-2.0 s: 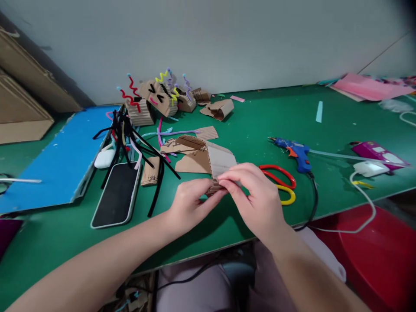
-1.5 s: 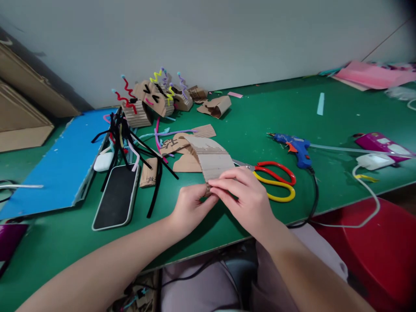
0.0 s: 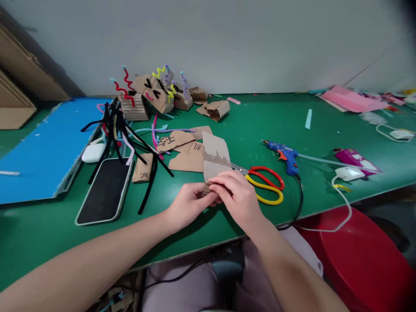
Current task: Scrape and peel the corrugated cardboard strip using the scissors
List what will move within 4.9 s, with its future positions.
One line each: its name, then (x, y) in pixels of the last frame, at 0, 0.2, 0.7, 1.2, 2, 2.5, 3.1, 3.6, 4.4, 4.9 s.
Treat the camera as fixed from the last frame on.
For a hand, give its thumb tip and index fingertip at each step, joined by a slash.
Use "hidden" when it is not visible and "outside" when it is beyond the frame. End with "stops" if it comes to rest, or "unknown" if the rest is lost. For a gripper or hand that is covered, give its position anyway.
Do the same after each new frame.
corrugated cardboard strip: (216, 159) (215, 159) (215, 161) (216, 158) (211, 153) (203, 154) (202, 157) (203, 160) stops
left hand: (220, 193)/(221, 200) (221, 192)/(222, 198) (221, 195)/(223, 201) (219, 189)/(220, 189) (213, 180)/(214, 182) (215, 182)/(217, 177) (218, 185)/(219, 183) (220, 188)/(220, 189) (220, 190)/(220, 190) (221, 195)/(221, 196)
right hand: (215, 184)/(210, 184) (218, 184)/(213, 184) (219, 182)/(217, 188) (221, 182)/(217, 181) (225, 177)/(220, 179) (222, 182)/(217, 177) (222, 184)/(218, 183) (223, 183)/(221, 188) (222, 184)/(220, 187) (220, 186)/(218, 189)

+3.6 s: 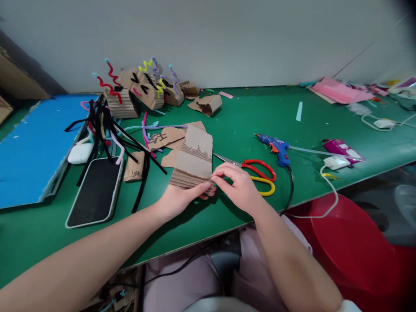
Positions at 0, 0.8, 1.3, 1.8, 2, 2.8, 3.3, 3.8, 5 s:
corrugated cardboard strip: (194, 156) (194, 158) (195, 159) (195, 161) (195, 161) (199, 161) (200, 161) (204, 162) (204, 163)
left hand: (211, 183)/(212, 183) (212, 185)/(213, 185) (213, 190)/(213, 191) (215, 192)/(215, 193) (214, 192)/(214, 194) (217, 194)/(213, 199) (217, 195)/(214, 199) (216, 199)/(213, 203) (218, 195)/(217, 195)
right hand: (215, 177)/(213, 182) (214, 178)/(211, 182) (212, 180)/(210, 184) (210, 181)/(209, 186) (209, 182)/(208, 185) (206, 182)/(203, 186) (204, 184)/(201, 185) (202, 185)/(199, 187) (236, 185)/(232, 168)

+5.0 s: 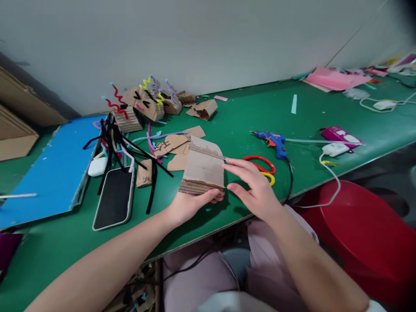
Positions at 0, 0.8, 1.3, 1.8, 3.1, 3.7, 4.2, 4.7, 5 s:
corrugated cardboard strip: (204, 163) (155, 149) (157, 154) (162, 158) (171, 156) (174, 157) (175, 157) (183, 162) (184, 162)
scissors with red and yellow handles: (259, 166) (292, 180) (297, 195) hidden (292, 198) (290, 198) (289, 197) (279, 200) (270, 197)
left hand: (219, 190)/(219, 190) (185, 165)/(191, 163) (192, 178)/(199, 183) (200, 181)/(202, 186) (205, 179)/(207, 185) (205, 179)/(205, 181) (206, 181)/(208, 186) (213, 191)/(214, 190) (211, 188)/(217, 188)
right hand: (234, 179)/(230, 164) (293, 203)/(286, 169) (301, 218)/(293, 173) unknown

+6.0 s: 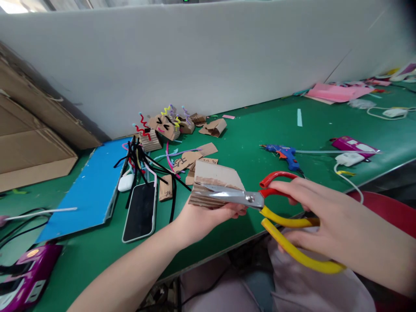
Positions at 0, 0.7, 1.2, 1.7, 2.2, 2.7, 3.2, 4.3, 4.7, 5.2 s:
corrugated cardboard strip: (216, 179) (214, 177) (217, 177) (226, 163) (231, 161) (229, 165) (230, 165) (231, 165) (235, 167) (240, 168)
scissors with red and yellow handles: (268, 207) (275, 177) (266, 177) (274, 178) stops
left hand: (242, 206)/(243, 203) (239, 196)/(239, 197) (238, 192)/(238, 193) (252, 197)/(251, 187) (235, 184)/(236, 188) (233, 187)/(231, 197) (233, 186)/(231, 197) (238, 191)/(236, 195) (242, 198)/(238, 203) (244, 201)/(239, 208)
right hand: (274, 229)/(266, 190) (277, 192)/(276, 172) (266, 179)/(265, 170) (237, 172)/(229, 172) (232, 178)/(226, 176) (232, 181)/(230, 184) (232, 180)/(231, 184) (231, 182)/(231, 181) (233, 180)/(234, 188) (231, 184)/(238, 190)

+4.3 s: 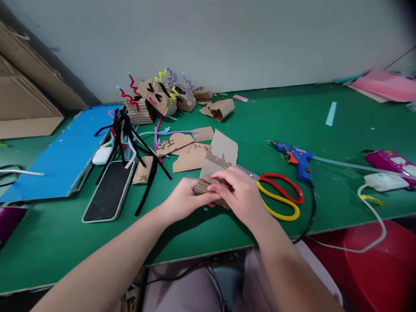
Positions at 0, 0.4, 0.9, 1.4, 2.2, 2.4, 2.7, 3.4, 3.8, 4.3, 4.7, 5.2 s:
corrugated cardboard strip: (219, 162) (224, 166) (230, 167) (232, 168) (230, 177) (210, 161) (196, 136) (239, 168) (248, 149) (259, 107) (250, 104) (253, 170)
peeled brown paper scrap: hidden hidden hidden hidden (249, 192) (251, 192) (244, 197) (237, 208) stops
left hand: (220, 196)/(217, 201) (222, 206)/(217, 211) (224, 211)/(217, 217) (225, 217)/(224, 219) (222, 212)/(215, 217) (208, 186)/(206, 191) (195, 168)/(195, 162) (206, 201)/(209, 194) (206, 159)/(205, 132) (252, 133)/(237, 143) (246, 127)/(244, 121) (242, 184)/(250, 184)
right hand: (212, 185)/(213, 182) (215, 182)/(216, 193) (210, 188)/(220, 195) (211, 178)/(226, 196) (247, 157)/(261, 178) (251, 157)/(263, 177) (238, 164)/(247, 182) (281, 148)/(269, 151) (284, 139)/(273, 145) (288, 140)/(266, 132) (280, 157)/(260, 150) (320, 126)/(331, 101)

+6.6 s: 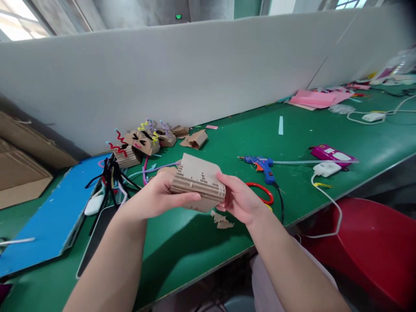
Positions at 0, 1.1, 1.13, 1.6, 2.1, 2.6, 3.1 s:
corrugated cardboard strip: (199, 182) (191, 178) (197, 179) (193, 172) (195, 168) (202, 182) (202, 182)
left hand: (198, 197)/(202, 198) (161, 183)/(179, 183) (162, 181)/(181, 180) (175, 174)/(196, 164) (191, 190)/(216, 175) (190, 190)/(215, 175) (193, 191)/(215, 175)
right hand: (216, 170)/(213, 190) (250, 196)/(247, 171) (255, 194)/(246, 167) (248, 165)/(248, 170) (230, 187)/(244, 179) (224, 198)/(246, 181) (221, 195)/(244, 177)

